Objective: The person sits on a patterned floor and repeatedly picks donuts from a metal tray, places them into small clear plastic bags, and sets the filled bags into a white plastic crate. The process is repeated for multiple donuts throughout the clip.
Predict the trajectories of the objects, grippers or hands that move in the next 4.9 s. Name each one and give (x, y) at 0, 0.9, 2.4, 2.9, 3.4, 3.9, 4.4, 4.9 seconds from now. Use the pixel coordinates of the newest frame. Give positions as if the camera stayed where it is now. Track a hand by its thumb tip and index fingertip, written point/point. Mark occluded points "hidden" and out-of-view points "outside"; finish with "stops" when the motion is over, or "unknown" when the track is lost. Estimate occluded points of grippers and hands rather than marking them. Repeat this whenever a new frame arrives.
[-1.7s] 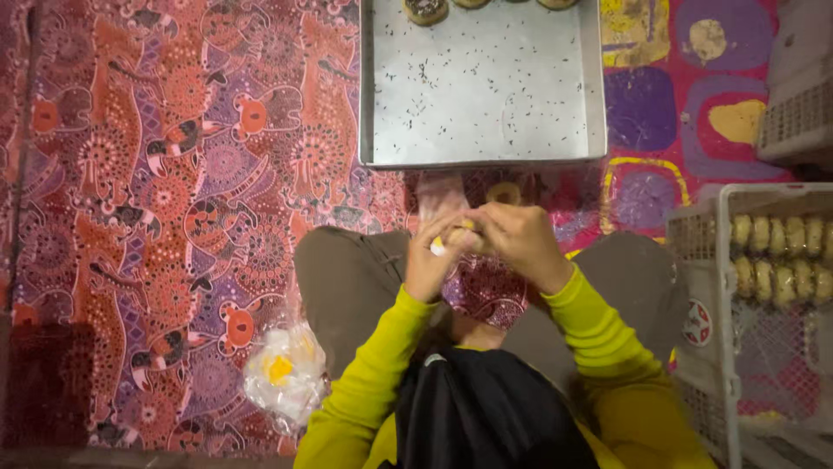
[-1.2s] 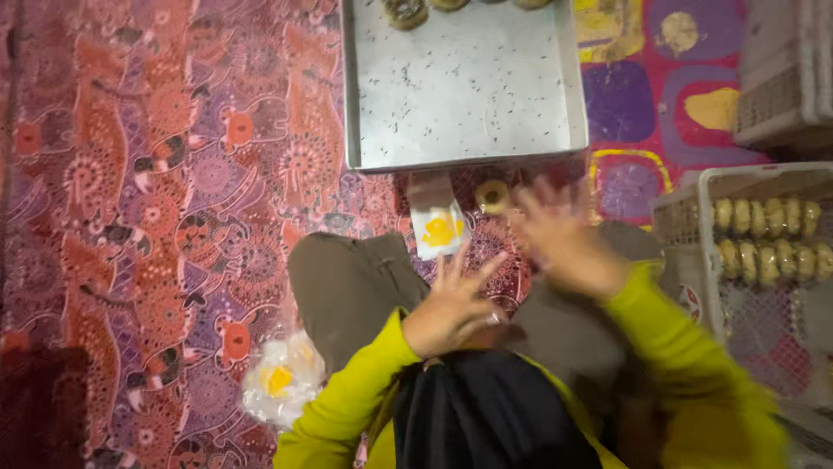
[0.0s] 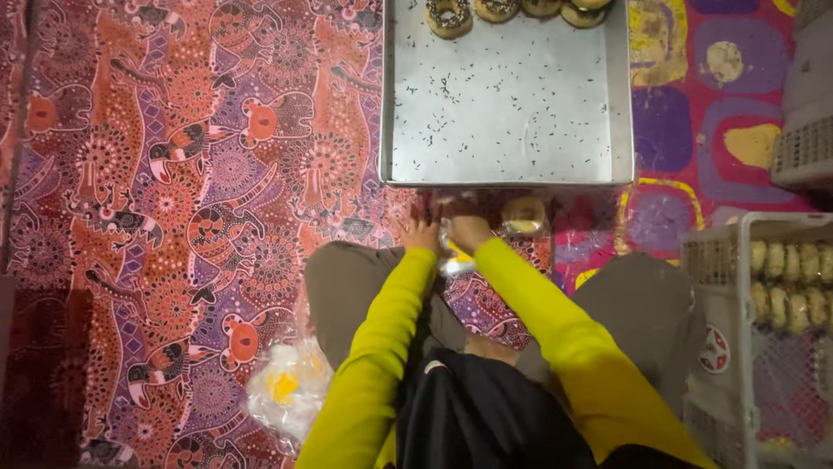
donut in a clear bag: hidden hidden hidden hidden (517, 223) (740, 342) hidden hidden
donut in a clear bag: (523, 215) (523, 215) (523, 215) (523, 215) (525, 220) (777, 331) hidden hidden
chocolate sprinkle donut: (449, 16) hidden hidden (393, 244) (528, 215) (804, 321) hidden hidden
small clear bag with yellow logo: (456, 248) (362, 227) hidden (389, 249) (523, 219) (786, 326) hidden hidden
left hand: (457, 259)/(440, 205) (358, 229)/(375, 222) (527, 364)/(533, 357) (380, 285)/(376, 281) (498, 228)/(493, 215) (514, 290)/(516, 263) (415, 223)/(404, 215) (456, 257)/(430, 214)

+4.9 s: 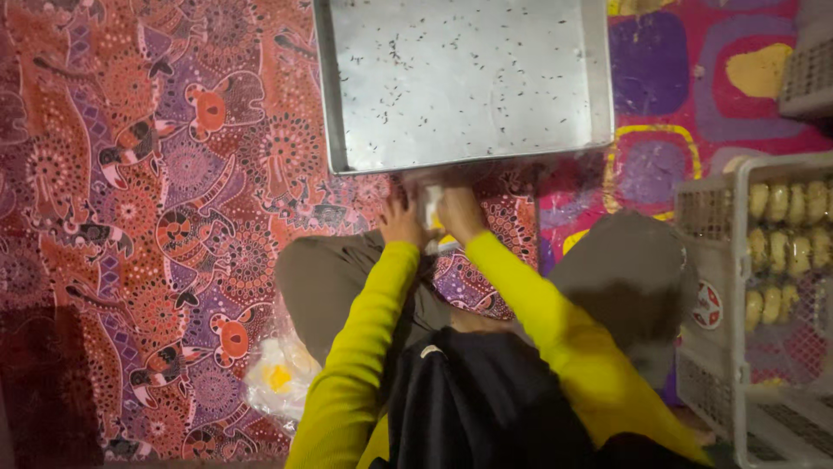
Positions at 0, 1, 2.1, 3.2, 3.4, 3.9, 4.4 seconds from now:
chocolate sprinkle donut: hidden hidden (480, 296) (393, 360) (319, 275) (489, 192) (508, 189)
small clear bag with yellow logo: (440, 219) (384, 204) (478, 292) (385, 350) (321, 283) (488, 194) (508, 189)
left hand: (440, 234)/(407, 192) (369, 206)/(387, 196) (453, 252)/(462, 236) (322, 313)/(329, 308) (310, 319)/(315, 315) (423, 255)/(407, 233) (436, 232)/(414, 194)

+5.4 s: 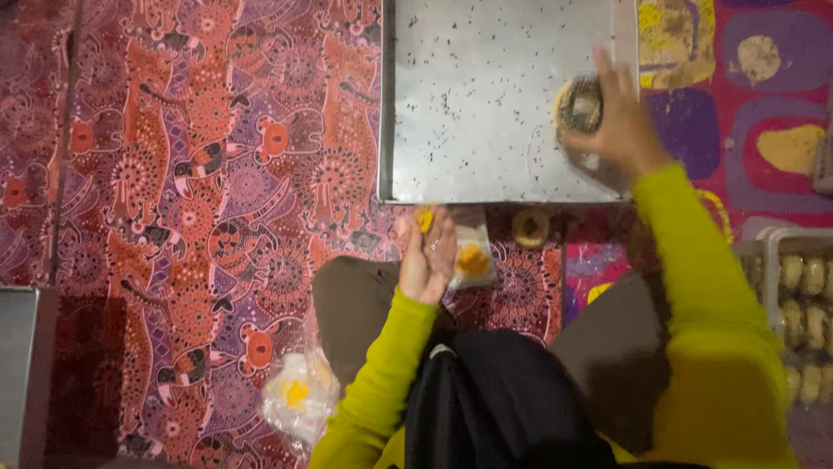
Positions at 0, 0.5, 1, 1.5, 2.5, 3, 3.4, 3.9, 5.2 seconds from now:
chocolate sprinkle donut: (530, 228) (530, 228) (530, 228) (530, 228) (530, 228) (570, 325) (773, 266) hidden hidden
chocolate sprinkle donut: (581, 107) (507, 291) (499, 309) (491, 387) (482, 268) (581, 311) (782, 262) (779, 260) hidden
small clear bag with yellow logo: (530, 228) (530, 228) (530, 228) (530, 228) (530, 228) (569, 327) (773, 266) hidden hidden
small clear bag with yellow logo: (424, 224) (479, 305) (496, 345) (494, 424) (483, 272) (590, 314) (787, 262) (779, 260) hidden
left hand: (406, 225)/(436, 211) (465, 252)/(478, 231) (480, 281)/(487, 268) (490, 361)/(500, 353) (458, 284)/(451, 271) (540, 293)/(556, 300) (483, 299)/(481, 284) (448, 336)/(445, 309) (397, 374)/(382, 349)
right hand: (556, 141)/(596, 50) (498, 301)/(578, 235) (510, 303)/(499, 289) (551, 301)/(541, 288) (494, 270)/(497, 260) (590, 331)/(587, 295) (787, 260)/(780, 249) (537, 365)/(535, 341) (464, 297)/(463, 296)

